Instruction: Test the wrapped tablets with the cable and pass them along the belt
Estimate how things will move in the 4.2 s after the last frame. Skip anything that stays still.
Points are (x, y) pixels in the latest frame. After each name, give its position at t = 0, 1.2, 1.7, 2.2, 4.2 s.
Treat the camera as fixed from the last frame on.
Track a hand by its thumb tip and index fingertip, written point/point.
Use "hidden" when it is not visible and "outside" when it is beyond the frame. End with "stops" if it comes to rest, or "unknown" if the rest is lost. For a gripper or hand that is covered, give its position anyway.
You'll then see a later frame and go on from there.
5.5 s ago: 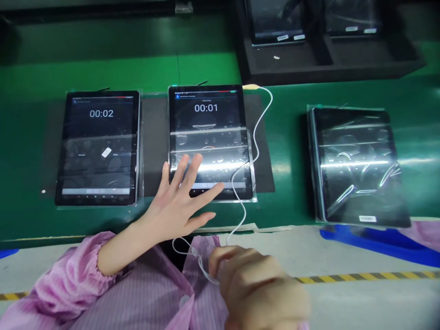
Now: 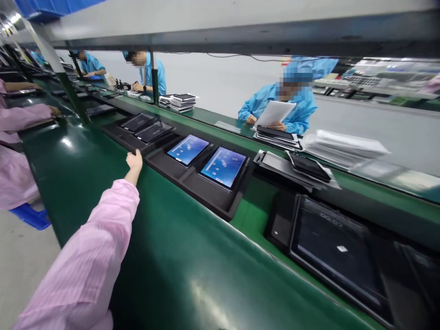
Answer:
white earphone cable with yellow plug: hidden hidden hidden (214, 312) (140, 245)
black foam tray: (137, 136) (108, 151) (97, 158) (80, 189) (94, 200)
plastic-wrapped tablet: (138, 123) (120, 134) (108, 135) (90, 149) (76, 161)
plastic-wrapped tablet: (154, 132) (128, 148) (113, 155) (101, 178) (115, 180)
left hand: (141, 148)/(136, 148) (82, 158)/(82, 160) (64, 176)/(66, 179) (46, 232)/(48, 231) (28, 163)/(23, 161)

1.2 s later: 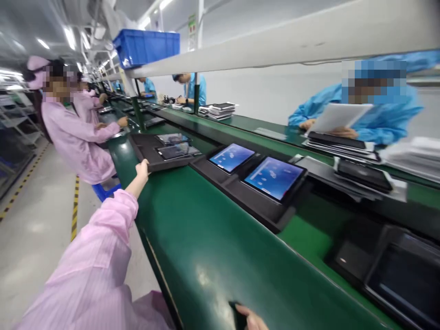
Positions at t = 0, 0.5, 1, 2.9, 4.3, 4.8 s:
white earphone cable with yellow plug: hidden hidden (252, 305) (185, 223) hidden hidden
black foam tray: (162, 153) (152, 158) (140, 180) (144, 190) (156, 238) (152, 234)
plastic-wrapped tablet: (172, 139) (162, 140) (150, 150) (136, 158) (164, 183) (164, 183)
plastic-wrapped tablet: (177, 151) (165, 156) (157, 173) (163, 177) (197, 228) (194, 226)
left hand: (145, 157)/(144, 159) (132, 169)/(132, 171) (122, 206)/(122, 205) (111, 158)/(108, 156) (130, 183)/(136, 181) (157, 164)/(162, 173)

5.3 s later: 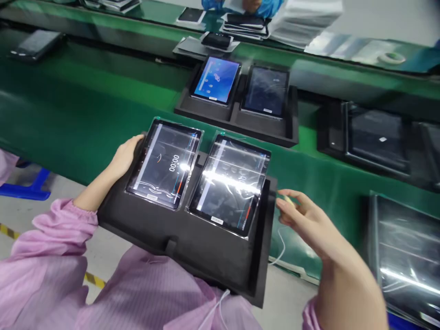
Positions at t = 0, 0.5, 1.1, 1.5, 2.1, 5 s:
white earphone cable with yellow plug: hidden (293, 232) (287, 233) (289, 231) (303, 255) (275, 213)
black foam tray: (187, 220) (193, 211) stops
plastic-wrapped tablet: (165, 163) (178, 158) stops
left hand: (136, 137)/(144, 136) (215, 154)/(210, 139) (213, 157)/(210, 142) (214, 165)/(215, 144) (213, 163)/(214, 138) (188, 188)/(212, 177)

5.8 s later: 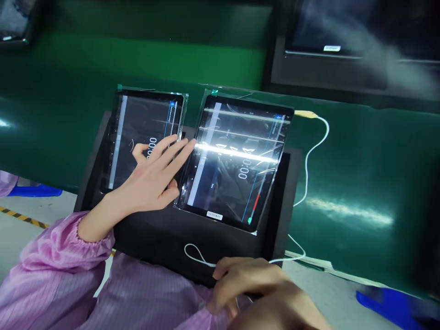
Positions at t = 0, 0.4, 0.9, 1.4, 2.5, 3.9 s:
white earphone cable with yellow plug: (296, 225) (294, 249) (298, 244) (297, 243) (253, 246) (253, 210)
black foam tray: (187, 200) (187, 200) (179, 207) (177, 208) (179, 209) (182, 207)
plastic-wrapped tablet: (146, 145) (146, 145) (148, 149) (150, 150) (155, 156) (165, 150)
plastic-wrapped tablet: (236, 161) (236, 161) (229, 167) (231, 166) (219, 178) (201, 173)
left hand: (169, 178)/(195, 141) (93, 184)/(88, 152) (98, 188)/(88, 160) (95, 184)/(92, 167) (107, 159)/(114, 140) (128, 137)/(129, 109)
right hand: outside (343, 201)/(316, 205) (303, 118)/(295, 114) (294, 121)/(286, 120) (215, 107)/(219, 109) (209, 292)/(176, 261)

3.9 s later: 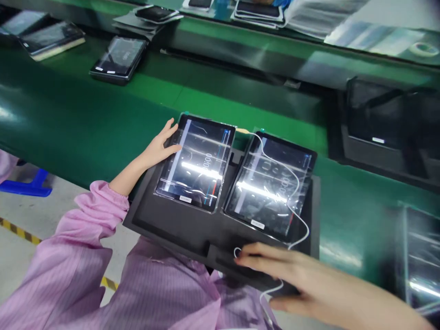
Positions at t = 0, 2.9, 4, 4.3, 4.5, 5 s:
white earphone cable with yellow plug: (299, 220) (281, 213) (277, 218) (277, 233) stops
left hand: (183, 147)/(181, 124) (179, 153)/(179, 125) (179, 152)/(179, 130) (157, 186)/(160, 162) (147, 209)/(148, 184) (150, 214)/(149, 188)
right hand: (266, 292)/(232, 262) (273, 280)/(237, 275) (259, 296)/(234, 281) (332, 288)/(293, 279) (288, 165)/(277, 170) (238, 130)/(231, 131)

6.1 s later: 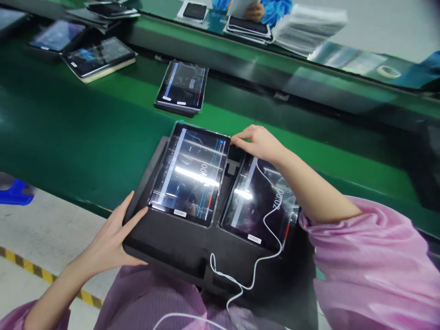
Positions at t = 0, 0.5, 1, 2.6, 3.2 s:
white earphone cable with yellow plug: (274, 251) (301, 236) (328, 221) (286, 249) (242, 236)
black foam tray: (220, 231) (227, 228) (324, 151) (350, 113) (350, 113)
plastic-wrapped tablet: (190, 174) (196, 170) (279, 104) (316, 73) (316, 73)
plastic-wrapped tablet: (261, 202) (275, 196) (368, 117) (382, 91) (382, 91)
wrapped tablet with two white labels: (182, 86) (182, 86) (182, 86) (202, 98) (194, 183)
left hand: (143, 249)/(144, 208) (154, 242)/(155, 201) (245, 172)/(234, 128) (184, 112)/(181, 113) (143, 188)/(145, 193)

